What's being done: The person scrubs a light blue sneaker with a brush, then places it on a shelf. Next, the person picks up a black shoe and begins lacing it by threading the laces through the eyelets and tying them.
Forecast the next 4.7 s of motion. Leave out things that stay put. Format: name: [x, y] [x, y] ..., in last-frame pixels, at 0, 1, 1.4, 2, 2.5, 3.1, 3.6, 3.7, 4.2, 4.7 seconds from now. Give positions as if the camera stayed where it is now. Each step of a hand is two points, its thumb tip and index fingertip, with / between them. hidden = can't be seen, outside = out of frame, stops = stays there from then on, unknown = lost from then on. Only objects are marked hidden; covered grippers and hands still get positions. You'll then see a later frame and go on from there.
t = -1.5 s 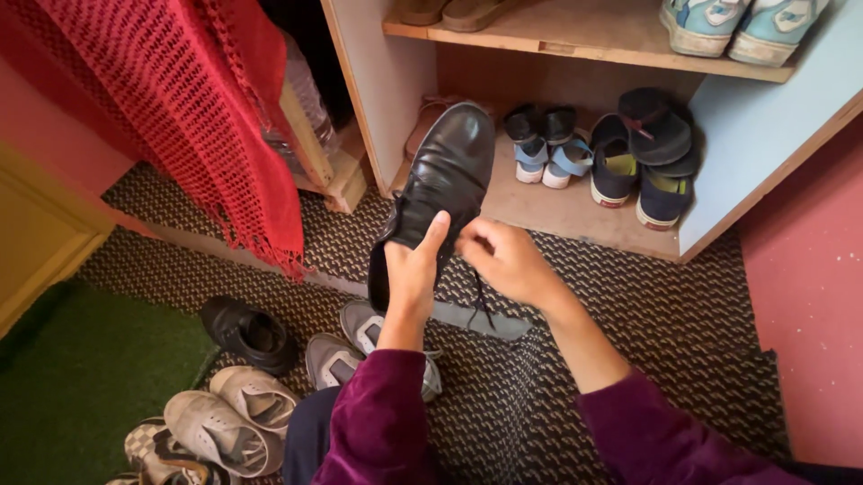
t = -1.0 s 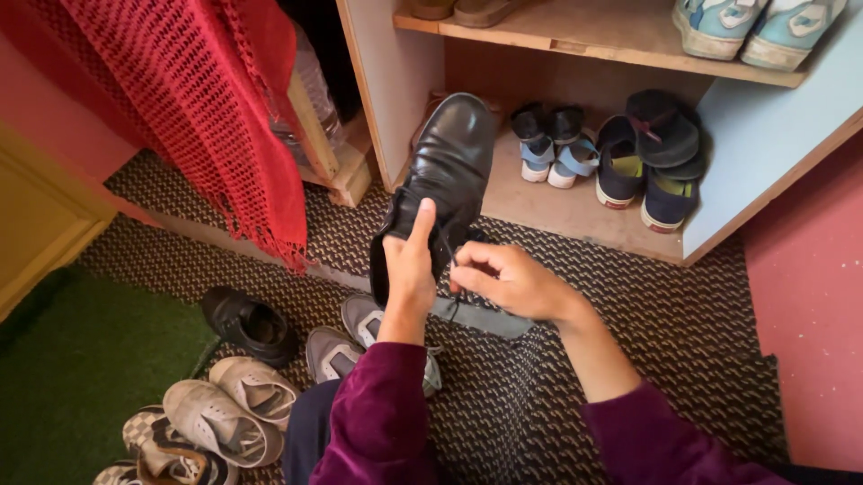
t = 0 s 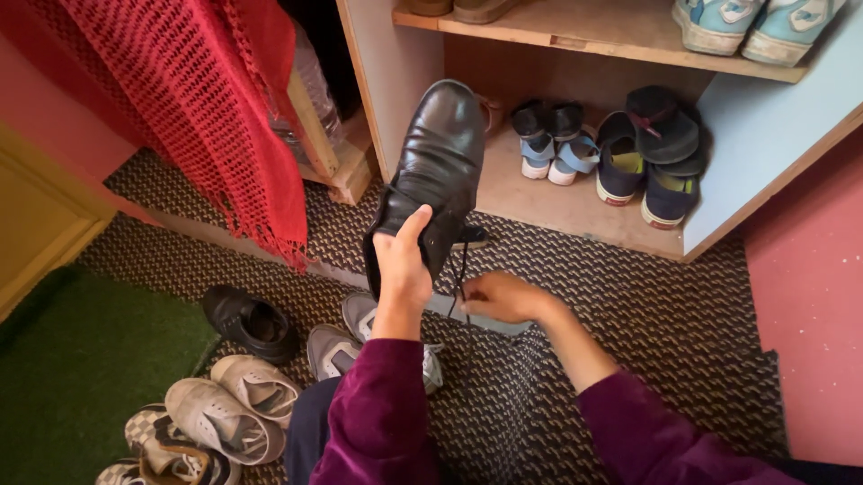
black leather shoe: [431, 182] [410, 190] [415, 187] [433, 183] [441, 178] [445, 182] [433, 189] [430, 189] [426, 192] [446, 193]
black shoelace: [461, 280] [471, 239] [470, 238] [468, 257] [470, 261] [472, 266] [460, 239] [462, 238] [458, 237] [462, 231]
left hand: [425, 210]/[425, 194] [407, 207]/[407, 199] [403, 209]/[408, 196] [419, 212]/[421, 195] [433, 212]/[428, 193] [450, 217]/[443, 202] [445, 218]/[448, 215] [441, 218]/[442, 211] [447, 218]/[450, 215] [452, 218]/[457, 213]
right hand: [465, 309]/[464, 304] [500, 242]/[492, 207] [475, 240]/[460, 238] [460, 249]/[464, 239] [466, 240]/[468, 228] [468, 237]/[473, 219] [459, 247]/[474, 228] [464, 246]/[474, 227] [461, 246]/[459, 222] [468, 232]/[470, 223]

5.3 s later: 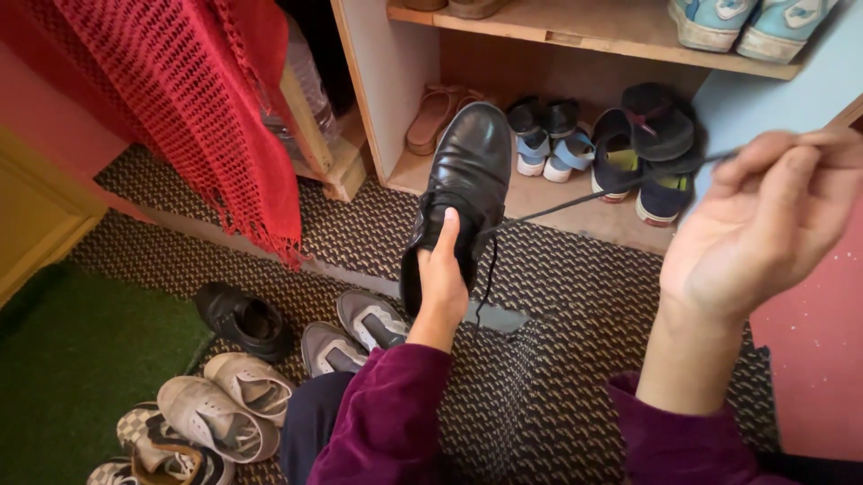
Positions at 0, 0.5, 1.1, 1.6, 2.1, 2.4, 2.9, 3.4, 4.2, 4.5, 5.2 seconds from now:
black leather shoe: [461, 197] [453, 193] [450, 190] [440, 190] [440, 193] [474, 196] [503, 238] [531, 254] [526, 262] stops
black shoelace: [566, 205] [482, 249] [477, 243] [470, 263] [507, 238] [530, 218] [521, 207] [511, 183] [499, 232] [491, 206] [496, 237]
left hand: [448, 213]/[454, 199] [444, 210]/[452, 200] [448, 210]/[450, 201] [443, 212]/[445, 209] [433, 206]/[440, 196] [477, 219]/[482, 208] [531, 259]/[524, 222] [537, 272]/[540, 258] [531, 276]/[522, 269] [533, 282]/[521, 271] [529, 281]/[514, 272]
right hand: [782, 154]/[770, 152] [496, 222]/[498, 204] [477, 238]/[478, 214] [466, 297]/[474, 281] [531, 253]/[525, 267] [554, 206]/[526, 198] [536, 162]/[515, 169] [525, 103]/[504, 99] [503, 223]/[494, 204] [508, 199]/[507, 176] [507, 232]/[482, 234]

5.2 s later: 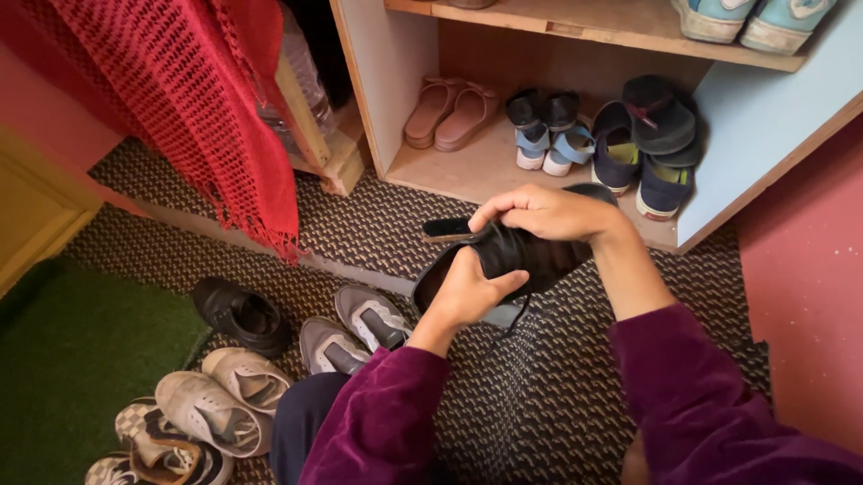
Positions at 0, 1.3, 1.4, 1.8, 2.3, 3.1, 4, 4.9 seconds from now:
black leather shoe: [519, 253] [498, 248] [495, 246] [456, 203] [451, 190] [477, 221] [471, 230] [457, 216]
black shoelace: [491, 232] [503, 245] [506, 260] [477, 256] [496, 242] [500, 207] [470, 179] [490, 223]
left hand: [524, 276]/[510, 267] [485, 237]/[497, 238] [480, 233]/[492, 233] [457, 226]/[457, 224] [457, 236]/[458, 216] [499, 244]/[494, 232] [483, 232]/[473, 236] [470, 224]/[460, 221]
right hand: [502, 227]/[477, 229] [503, 215]/[497, 205] [495, 223]/[491, 213] [479, 242]/[488, 229] [489, 225]/[484, 216] [481, 176]/[472, 181] [482, 169]/[488, 151] [496, 173]/[500, 186]

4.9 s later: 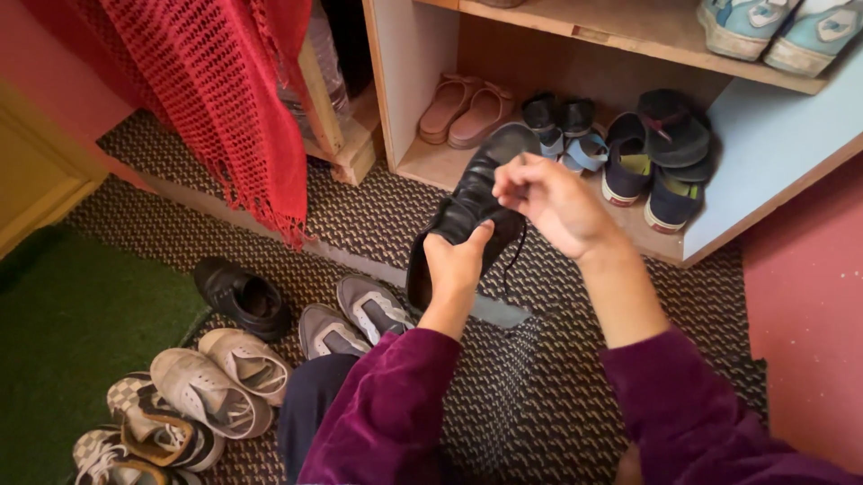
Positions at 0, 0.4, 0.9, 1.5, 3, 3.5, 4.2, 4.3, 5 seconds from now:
black leather shoe: [476, 213] [472, 199] [465, 190] [447, 180] [502, 223] [488, 191] [501, 188] [501, 186] [494, 190]
black shoelace: [512, 222] [506, 222] [528, 214] [482, 227] [464, 202] [510, 249] [481, 191] stops
left hand: [489, 222]/[478, 218] [490, 223]/[481, 217] [464, 208]/[466, 205] [462, 211]/[459, 202] [495, 219]/[503, 220] [470, 203]/[480, 214] [485, 202]/[495, 222] [481, 211]/[493, 204] [432, 188]/[480, 178]
right hand: [523, 172]/[525, 186] [502, 193]/[492, 197] [540, 250]/[536, 260] [521, 250]/[522, 247] [467, 79]/[466, 132] [500, 240]/[504, 235] [566, 121]/[575, 94] [563, 140]/[578, 119] [543, 187]/[530, 176]

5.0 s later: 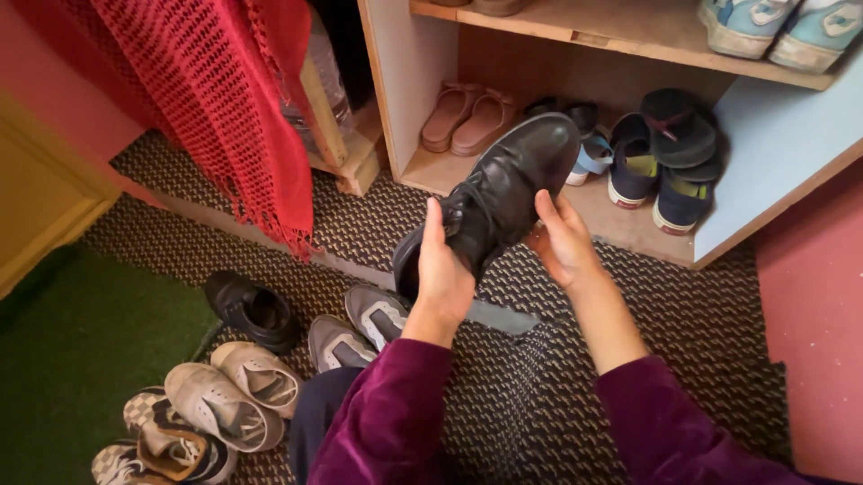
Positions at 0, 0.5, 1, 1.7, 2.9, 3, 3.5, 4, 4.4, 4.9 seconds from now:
black leather shoe: [494, 199] [496, 220] [511, 235] [525, 245] [537, 255] [537, 256] [547, 262] [550, 264] [546, 258] [525, 256]
black shoelace: [475, 205] [494, 202] [497, 219] [507, 223] [450, 180] [454, 168] [527, 170] [543, 176] [542, 183] [522, 231]
left hand: [432, 200]/[479, 188] [493, 245]/[500, 234] [507, 261]/[507, 248] [517, 272]/[515, 286] [533, 256]/[527, 272] [534, 255]/[525, 271] [538, 255]/[543, 265] [541, 259]/[546, 261] [533, 254]/[541, 251] [520, 246]/[527, 242]
right hand: [543, 194]/[530, 183] [489, 174]/[479, 173] [476, 216]/[468, 208] [480, 222]/[467, 209] [462, 169]/[448, 169] [464, 161]/[444, 159] [483, 100]/[475, 96] [510, 69]/[515, 68] [515, 144]/[507, 159] [511, 241]/[503, 231]

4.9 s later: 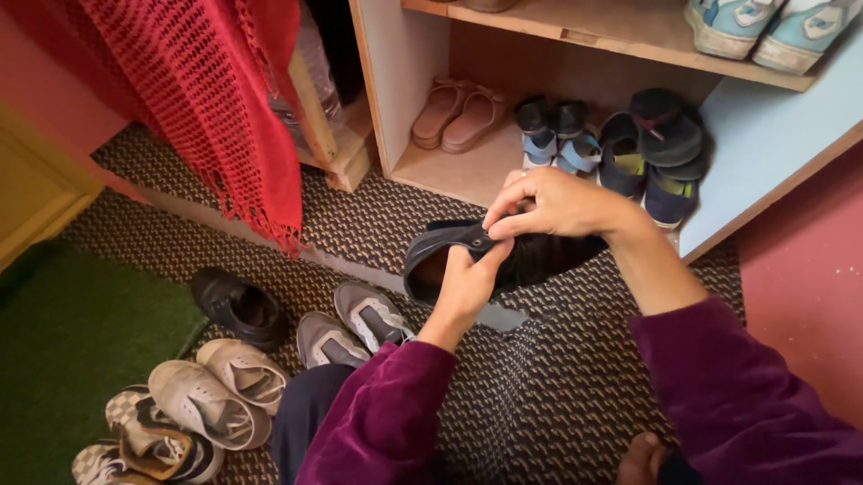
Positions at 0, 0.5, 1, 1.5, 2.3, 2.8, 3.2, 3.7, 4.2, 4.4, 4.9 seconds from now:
black leather shoe: [512, 251] [505, 242] [490, 240] [493, 240] [488, 244] [490, 245] [488, 248] [488, 247] [488, 250] [493, 249] [465, 216]
black shoelace: [510, 226] [491, 200] [477, 213] [484, 205] [487, 222] [483, 229] [476, 226] [504, 174] [488, 181] [488, 183] [459, 212]
left hand: [508, 241]/[514, 237] [498, 236]/[504, 232] [482, 229]/[486, 221] [494, 233]/[498, 224] [497, 239]/[492, 230] [493, 238]/[493, 234] [485, 239]/[489, 244] [457, 229]/[474, 241] [452, 221]/[480, 237] [446, 224]/[475, 224] [420, 215]/[438, 206]
right hand: [499, 235]/[491, 226] [502, 173]/[498, 191] [479, 218]/[470, 205] [490, 205]/[481, 195] [487, 214]/[480, 212] [479, 225]/[477, 216] [491, 226]/[471, 215] [483, 229]/[474, 203] [480, 231]/[466, 220] [488, 229]/[464, 223] [526, 227]/[523, 222]

